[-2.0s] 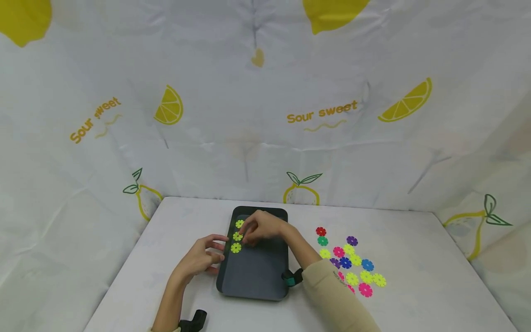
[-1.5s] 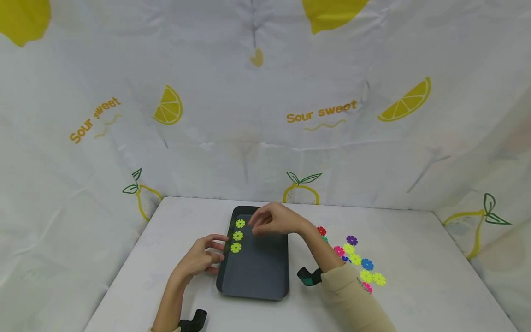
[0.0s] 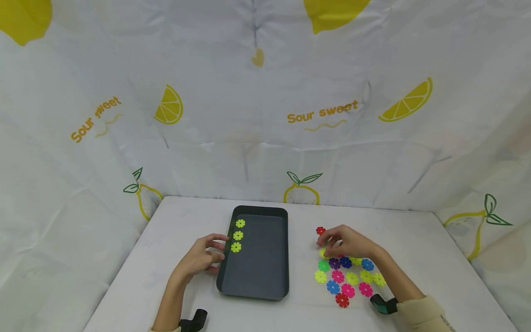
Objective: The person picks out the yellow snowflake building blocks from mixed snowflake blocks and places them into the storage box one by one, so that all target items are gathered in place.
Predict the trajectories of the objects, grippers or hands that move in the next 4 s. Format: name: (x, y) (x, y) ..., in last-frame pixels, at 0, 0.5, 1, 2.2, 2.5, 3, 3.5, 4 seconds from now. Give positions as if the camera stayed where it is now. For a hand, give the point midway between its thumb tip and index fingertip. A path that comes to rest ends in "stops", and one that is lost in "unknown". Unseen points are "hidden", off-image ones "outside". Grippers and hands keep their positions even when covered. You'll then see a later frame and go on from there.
yellow snowflake block: (324, 253) (325, 252) (324, 250) (324, 249) (325, 250) (323, 245) (311, 236) (291, 233)
right hand: (327, 252) (329, 254) (328, 251) (329, 253) (330, 253) (328, 249) (317, 240) (297, 236)

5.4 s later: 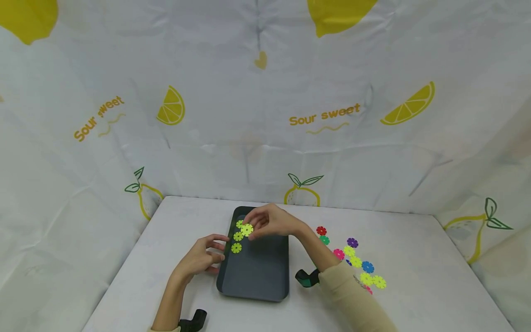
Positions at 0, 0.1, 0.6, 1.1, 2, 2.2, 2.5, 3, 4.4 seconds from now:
yellow snowflake block: (246, 230) (244, 231) (238, 238) (236, 248) (234, 257) stops
right hand: (253, 233) (250, 234) (244, 242) (241, 250) (240, 261) (239, 261) (239, 261) (239, 260) (270, 235)

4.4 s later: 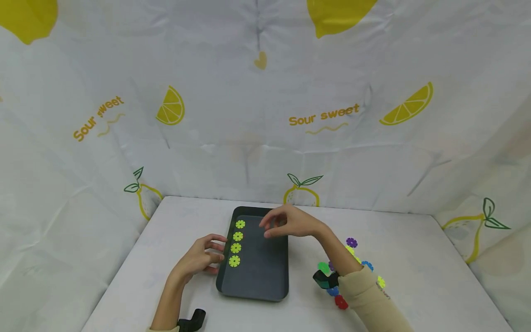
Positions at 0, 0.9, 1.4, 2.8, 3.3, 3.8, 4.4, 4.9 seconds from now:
right hand: (270, 234) (315, 260) (322, 277) stops

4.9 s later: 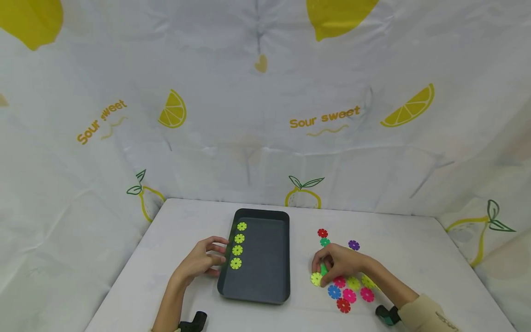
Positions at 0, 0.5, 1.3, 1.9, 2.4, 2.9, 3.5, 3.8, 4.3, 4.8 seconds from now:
yellow snowflake block: (316, 279) (317, 279) (314, 273) (305, 248) (285, 242) (267, 241) (255, 244) (247, 245) (238, 256) (234, 269)
right hand: (323, 280) (323, 279) (323, 273) (313, 248) (292, 241) (275, 241) (260, 244) (253, 247) (243, 258) (240, 271)

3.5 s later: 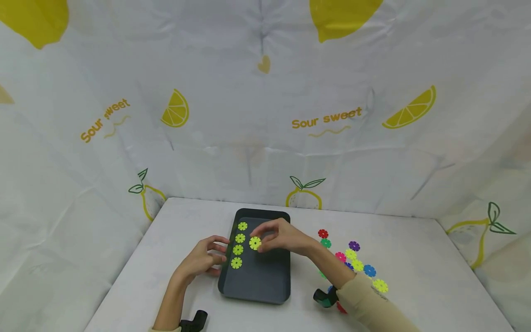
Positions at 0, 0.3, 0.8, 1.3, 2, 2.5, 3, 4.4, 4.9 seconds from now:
yellow snowflake block: (256, 243) (248, 244) (239, 255) (235, 268) (233, 273) (232, 278) stops
right hand: (261, 244) (254, 247) (244, 258) (241, 270) (238, 275) (237, 275) (243, 263) (316, 241) (341, 244)

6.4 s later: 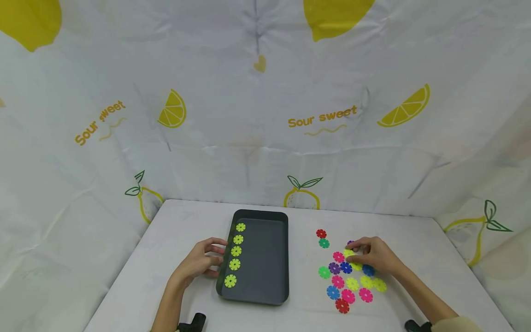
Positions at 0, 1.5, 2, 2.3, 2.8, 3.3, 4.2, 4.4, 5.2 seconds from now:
yellow snowflake block: (349, 254) (349, 253) (344, 244) (333, 237) (309, 227) (284, 221) (249, 216) (247, 218) (248, 224)
right hand: (353, 257) (354, 256) (350, 245) (341, 237) (317, 227) (291, 220) (256, 216) (253, 217) (255, 222)

